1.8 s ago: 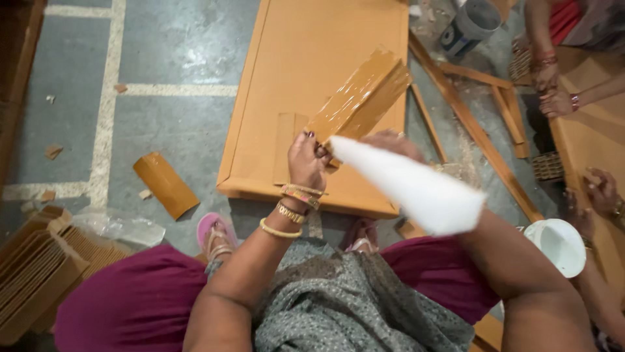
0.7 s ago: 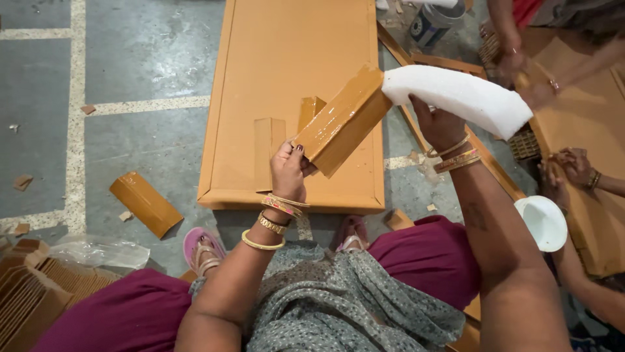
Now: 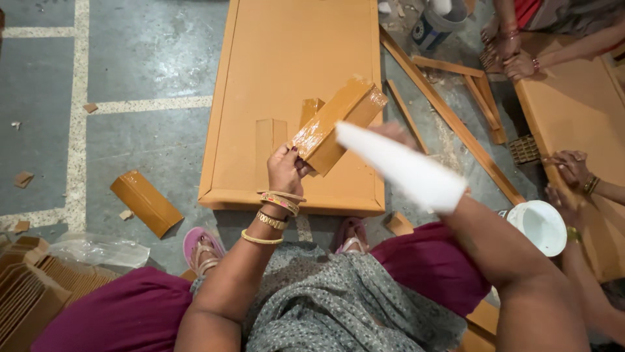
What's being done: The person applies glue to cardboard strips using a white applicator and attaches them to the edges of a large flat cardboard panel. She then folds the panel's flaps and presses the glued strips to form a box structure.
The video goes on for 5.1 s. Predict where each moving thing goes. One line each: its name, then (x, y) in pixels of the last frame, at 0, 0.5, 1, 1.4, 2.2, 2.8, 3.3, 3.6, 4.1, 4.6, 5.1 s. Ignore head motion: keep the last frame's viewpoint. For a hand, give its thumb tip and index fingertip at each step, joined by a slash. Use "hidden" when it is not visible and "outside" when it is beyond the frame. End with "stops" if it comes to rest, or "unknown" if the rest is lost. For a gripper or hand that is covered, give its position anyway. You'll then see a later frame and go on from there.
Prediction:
white foam applicator: (405, 168) (431, 134) (461, 101) (444, 109) (444, 83) (445, 97) (442, 95) (466, 87) (506, 103) (601, 234) (577, 241)
folded brown cardboard strip: (338, 125) (341, 127) (354, 140) (354, 137) (348, 145) (203, 113) (160, 135) (160, 158) stops
folded brown cardboard strip: (270, 152) (270, 152) (270, 152) (270, 152) (270, 152) (270, 152) (270, 152) (270, 152) (270, 152) (245, 132) (413, 148)
left hand: (294, 146)/(303, 142) (300, 147)/(308, 143) (309, 152)/(316, 144) (309, 151)/(316, 144) (304, 150)/(312, 143) (198, 147)/(195, 143) (187, 155)/(184, 158) (267, 160)/(253, 162) (259, 177)/(247, 182) (225, 159)/(230, 158) (290, 160)/(291, 163)
right hand: (356, 142)/(356, 126) (392, 116)/(396, 99) (410, 105)/(419, 90) (407, 105)/(413, 93) (404, 106)/(410, 100) (436, 103)/(440, 96) (433, 110)/(440, 99) (435, 113)/(452, 97) (476, 121)/(507, 105) (578, 230)/(594, 227) (541, 238)/(561, 236)

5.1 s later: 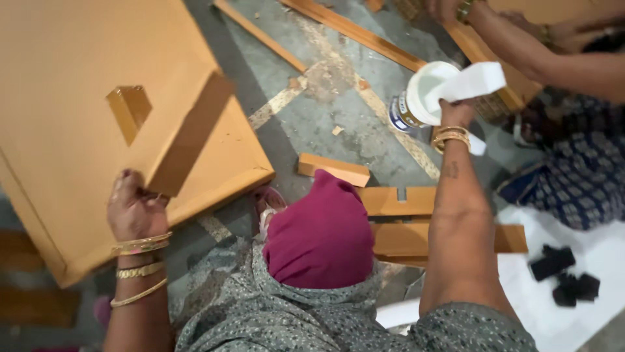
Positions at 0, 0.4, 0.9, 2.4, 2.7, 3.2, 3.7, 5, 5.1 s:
white foam applicator: (469, 83) (489, 75) (485, 92) outside outside outside (305, 153) outside outside
folded brown cardboard strip: (183, 132) (182, 113) (207, 111) (129, 171) (123, 174) (153, 179) (87, 159) (107, 169) (113, 165)
left hand: (129, 176)/(130, 179) (132, 167)/(138, 174) (166, 158)/(172, 147) (195, 151)/(201, 140) (198, 155)/(199, 132) (211, 151)/(207, 125) (164, 143)/(166, 129) (177, 149)/(185, 144) (182, 149)/(189, 139)
right hand: (439, 96)/(455, 85) (451, 92)/(467, 83) (460, 87)/(463, 89) (273, 34)/(276, 16) outside (223, 95)/(225, 74) (208, 169)/(199, 155) (275, 7)/outside outside

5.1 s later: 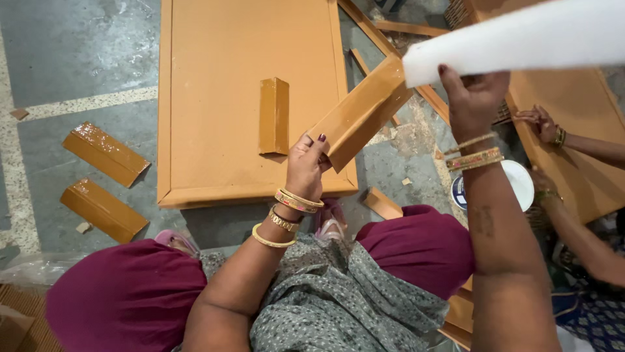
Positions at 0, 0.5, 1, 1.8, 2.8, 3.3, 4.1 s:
white foam applicator: (518, 41) (477, 46) (453, 78) (440, 107) (425, 153) (432, 155) (437, 114)
folded brown cardboard strip: (361, 111) (354, 122) (350, 120) (355, 103) (356, 119) (362, 121) (340, 117)
left hand: (322, 137)/(328, 133) (331, 142)/(333, 127) (336, 142)/(338, 125) (343, 156)/(341, 133) (331, 155)/(330, 121) (333, 158)/(332, 124) (316, 145)/(308, 118)
right hand: (441, 67)/(468, 48) (395, 89)/(411, 75) (371, 117)/(374, 110) (351, 140)/(358, 128) (368, 144)/(357, 122) (377, 155)/(367, 125) (378, 126)/(383, 106)

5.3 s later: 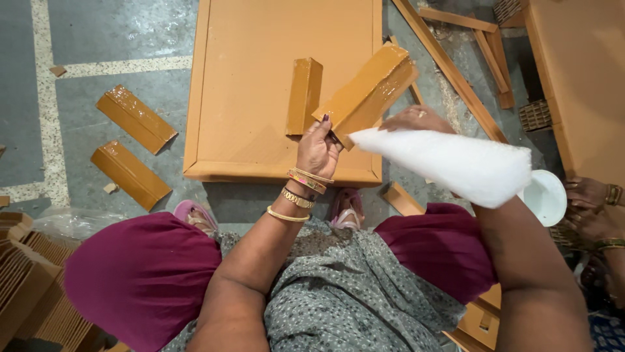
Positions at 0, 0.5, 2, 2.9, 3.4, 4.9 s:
white foam applicator: (444, 161) (394, 190) (488, 86) (502, 42) (480, 55) (391, 145)
folded brown cardboard strip: (365, 94) (371, 95) (384, 104) (398, 122) (390, 117) (296, 141)
left hand: (325, 119)/(331, 118) (321, 126)/(330, 122) (332, 123)/(336, 128) (343, 143)/(351, 135) (335, 138)/(343, 132) (301, 127)/(311, 125)
right hand: (392, 154)/(393, 138) (376, 142)/(383, 130) (443, 84)/(458, 71) (432, 70)/(458, 53) (420, 74)/(433, 66) (332, 155)/(331, 139)

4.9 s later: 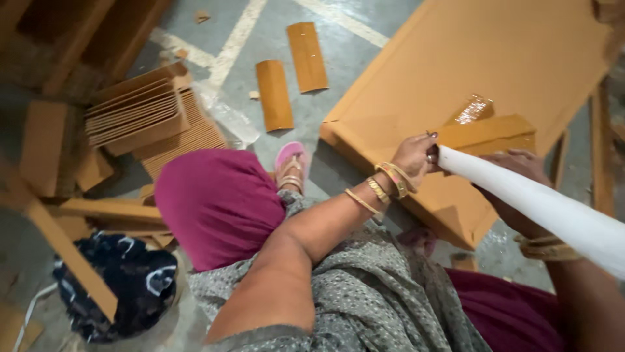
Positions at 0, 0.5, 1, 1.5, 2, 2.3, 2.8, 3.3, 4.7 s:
white foam applicator: (537, 200) (535, 149) (570, 163) outside outside outside outside (609, 200) outside
folded brown cardboard strip: (484, 139) (343, 42) (253, 70) stops
folded brown cardboard strip: (469, 115) (469, 115) (469, 115) (469, 115) (469, 115) (475, 114) (529, 112) (589, 119) (537, 117)
left hand: (434, 136)/(444, 140) (327, 79)/(336, 78) (261, 83)/(259, 94) (364, 114)/(366, 120) (404, 138)/(411, 139) (411, 130)/(415, 135) (426, 132)/(427, 137) (446, 139)/(453, 141) (455, 137)/(466, 138)
right hand: (465, 176)/(474, 161) (499, 164)/(508, 150) (529, 183)/(539, 169) (590, 172)/(612, 163) (581, 174)/(602, 164) (561, 178)/(578, 170) (558, 161)/(572, 150) (541, 161)/(559, 147) (537, 164)/(548, 154)

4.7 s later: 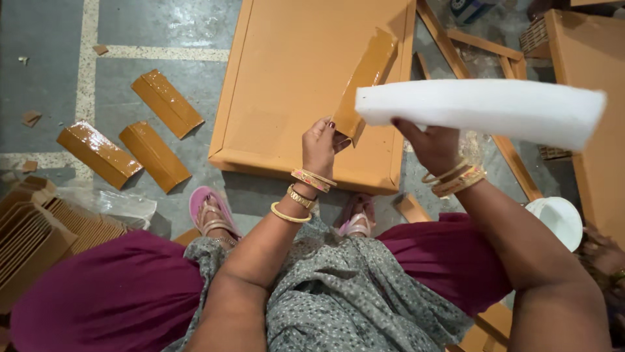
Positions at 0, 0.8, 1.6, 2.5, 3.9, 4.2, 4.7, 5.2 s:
white foam applicator: (478, 108) (444, 84) (548, 50) (456, 39) (532, 134) (555, 184) (482, 227) (484, 253)
folded brown cardboard strip: (364, 86) (377, 98) (373, 97) (370, 101) (214, 89) stops
left hand: (332, 122)/(342, 118) (355, 143)/(355, 122) (334, 137)/(334, 117) (328, 131)/(330, 120) (185, 106)/(190, 113) (176, 107)/(187, 108) (251, 101)/(242, 89) (238, 122)/(224, 115)
right hand: (395, 121)/(398, 108) (368, 118)/(378, 104) (459, 66)/(483, 53) (411, 65)/(419, 53) (507, 141)/(539, 134) (511, 175)/(528, 179) (474, 216)/(467, 217) (415, 160)/(414, 158)

